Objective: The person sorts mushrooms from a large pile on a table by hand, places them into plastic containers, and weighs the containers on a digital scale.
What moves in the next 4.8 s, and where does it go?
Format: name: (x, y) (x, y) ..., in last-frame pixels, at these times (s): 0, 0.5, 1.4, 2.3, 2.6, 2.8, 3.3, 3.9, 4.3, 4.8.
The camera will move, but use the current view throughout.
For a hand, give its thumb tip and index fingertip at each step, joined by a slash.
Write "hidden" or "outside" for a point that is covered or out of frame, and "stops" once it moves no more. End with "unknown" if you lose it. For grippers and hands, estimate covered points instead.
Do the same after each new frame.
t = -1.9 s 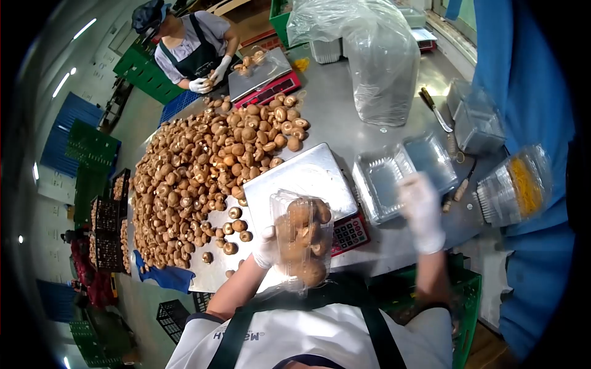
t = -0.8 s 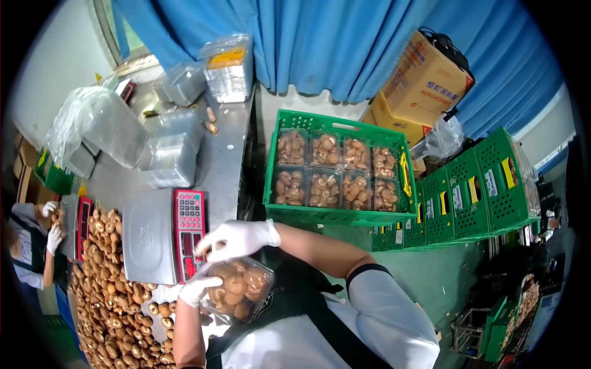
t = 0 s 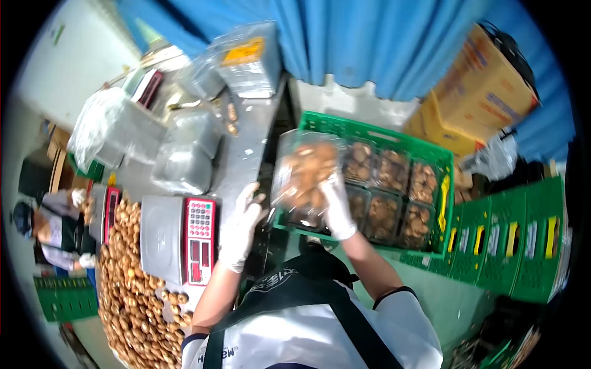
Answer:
clear clamshell packed with mushrooms: (308, 173) (270, 223) hidden hidden hidden hidden hidden hidden hidden hidden
open clear plastic clamshell: (187, 148) (187, 148) (141, 206) (146, 262) (146, 262) (146, 262) (154, 257) (160, 245) stops
pair of brown mushrooms: hidden (194, 311) (194, 327) (197, 343) (193, 343) (190, 346) (204, 364) outside outside hidden
brown mushroom: hidden hidden (165, 320) (173, 314) (156, 319) (140, 254) (151, 264) (164, 319) (175, 333) (172, 306)
left hand: (256, 205)/(255, 188) (226, 290)/(222, 284) (205, 324)/(187, 322) (195, 346)/(191, 332) (191, 346)/(186, 331) (189, 350)/(183, 335) (210, 366)/(197, 356) outside outside (153, 339)/(158, 319)
right hand: (323, 183)/(325, 164) (193, 170)/(184, 157) (131, 216)/(132, 211) (172, 308)/(174, 309) (156, 313)/(156, 312) (140, 250)/(138, 244) (151, 265)/(151, 261) (158, 321)/(158, 319) (168, 338)/(168, 337) (174, 319)/(165, 316)

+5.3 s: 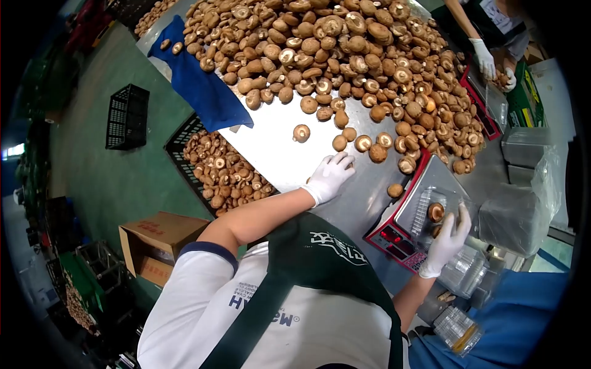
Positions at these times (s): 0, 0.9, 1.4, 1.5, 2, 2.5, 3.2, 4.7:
brown mushroom: (301, 133) (298, 129) (282, 132) (282, 137) (277, 139) hidden hidden hidden
handful of small mushrooms: hidden hidden hidden hidden (324, 126) (324, 126) (333, 129) (443, 220)
cluster of small brown mushrooms: hidden hidden hidden hidden hidden hidden (315, 143) (336, 144)
left hand: (345, 180)/(353, 169) (296, 125)/(297, 125) (272, 120)/(279, 122) (275, 123)/(279, 123) (288, 167)/(280, 121) (306, 162)/(295, 116) (315, 157)/(327, 119) (316, 161)/(339, 134)
right hand: (452, 216)/(461, 206) (357, 120)/(362, 108) (332, 106)/(333, 101) (324, 103)/(327, 97) (355, 150)/(367, 137) (329, 150)/(352, 140) (348, 132)/(340, 120) (457, 215)/(461, 212)

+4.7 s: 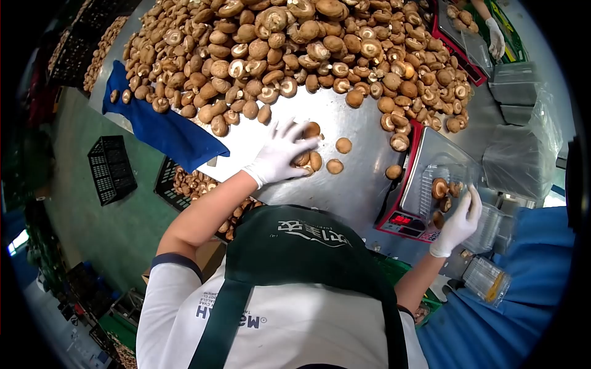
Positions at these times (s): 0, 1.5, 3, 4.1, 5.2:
cluster of small brown mushrooms: (319, 154) (314, 149) (211, 201) hidden hidden
few brown mushrooms: hidden hidden (215, 124) (233, 119) (206, 199)
left hand: (304, 172)/(319, 138) (293, 167)/(288, 114) (197, 159)/(183, 143) (243, 127)/(226, 101) (195, 188)/(209, 181)
right hand: (463, 193)/(466, 187) (332, 174)/(347, 130) (226, 200)/(221, 181) (268, 128)/(264, 112) (333, 206)/(333, 185)

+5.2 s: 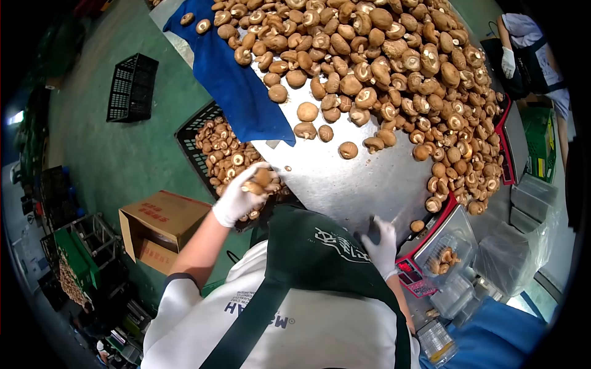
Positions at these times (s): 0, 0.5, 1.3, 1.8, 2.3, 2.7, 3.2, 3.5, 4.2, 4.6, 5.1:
round tan mushroom: (348, 150) (348, 150) (367, 158) (377, 170) (363, 171) hidden hidden hidden hidden hidden hidden
small brown mushroom: (306, 131) (306, 131) (285, 153) (276, 163) (235, 161) (235, 161) hidden hidden hidden hidden hidden
large brown mushroom: hidden hidden hidden hidden hidden hidden (383, 158) (383, 158) (398, 166) (429, 170) (422, 182)
left hand: (254, 165)/(270, 165) (294, 154)/(289, 127) (349, 152)/(353, 133) (265, 174)/(274, 167) (239, 194)/(226, 179) (319, 128)/(306, 96) (364, 167)/(368, 143) (335, 142)/(328, 115) (359, 135)/(361, 110) (367, 160)/(367, 132) (355, 131)/(353, 125)
right hand: (366, 236)/(376, 219) (360, 260)/(369, 251) (382, 154)/(372, 137) (392, 164)/(375, 159) (386, 166)/(386, 154) (382, 96)/(391, 73) (392, 168)/(402, 154) (404, 189)/(424, 181) (405, 166)/(402, 154) (438, 173)/(426, 159) (401, 136)/(414, 124)

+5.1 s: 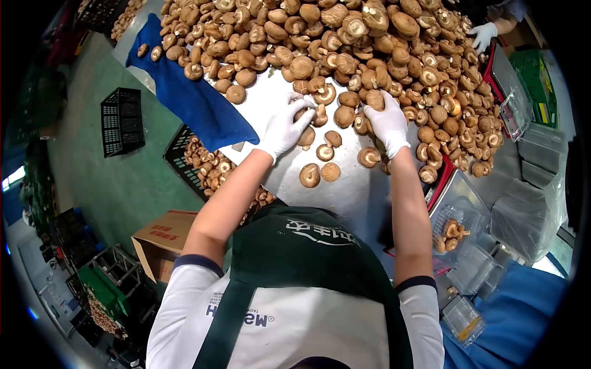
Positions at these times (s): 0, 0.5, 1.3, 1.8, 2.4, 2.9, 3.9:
large brown mushroom: (395, 152) (388, 168) (338, 203) (325, 202) (331, 228) (331, 202) (355, 262)
large mushroom with pale underside: (375, 101) (382, 138) (326, 170) (315, 164) (289, 154) (301, 175) (333, 239)
handful of brown mushrooms: (309, 115) (311, 112) (301, 174) (304, 176) (294, 172) (284, 180) (306, 229)
left hand: (312, 114)/(310, 108) (321, 122)/(319, 101) (273, 151)/(312, 161) (281, 165)/(309, 164) (268, 168)/(290, 156) (248, 166)/(292, 166) (287, 228)/(321, 228)
right hand: (367, 106)/(381, 90) (403, 140)/(378, 130) (346, 164)/(326, 157) (317, 187)/(320, 176) (328, 206)/(330, 193) (368, 174)/(335, 166) (372, 231)/(348, 214)

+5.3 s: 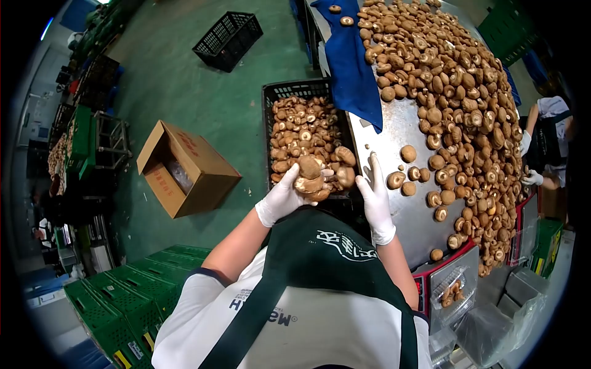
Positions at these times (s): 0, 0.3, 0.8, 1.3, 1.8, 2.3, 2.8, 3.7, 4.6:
handful of brown mushrooms: (311, 180) (344, 193) (409, 235) (460, 293) (463, 279) stops
pale tan mushroom: (408, 154) (408, 154) (408, 154) (408, 154) (408, 154) (409, 156) (418, 160) hidden (410, 190)
brown mushroom with white stem: hidden hidden hidden hidden (468, 205) (465, 204) (465, 216) (449, 214) (449, 207)
left hand: (297, 160)/(325, 165) (341, 178)/(352, 181) (420, 239)/(422, 238) (461, 300)/(475, 292) (396, 222)/(402, 215) (412, 161)/(421, 152) (424, 145)/(430, 160) (437, 202)/(449, 194) (414, 205)/(425, 177)
right hand: (358, 176)/(369, 155) (359, 195)/(365, 174) (440, 252)/(440, 238) (455, 322)/(463, 316) (468, 250)/(477, 242) (468, 213)/(460, 205) (465, 227)/(455, 217) (435, 217)/(450, 212) (430, 215)/(451, 201)

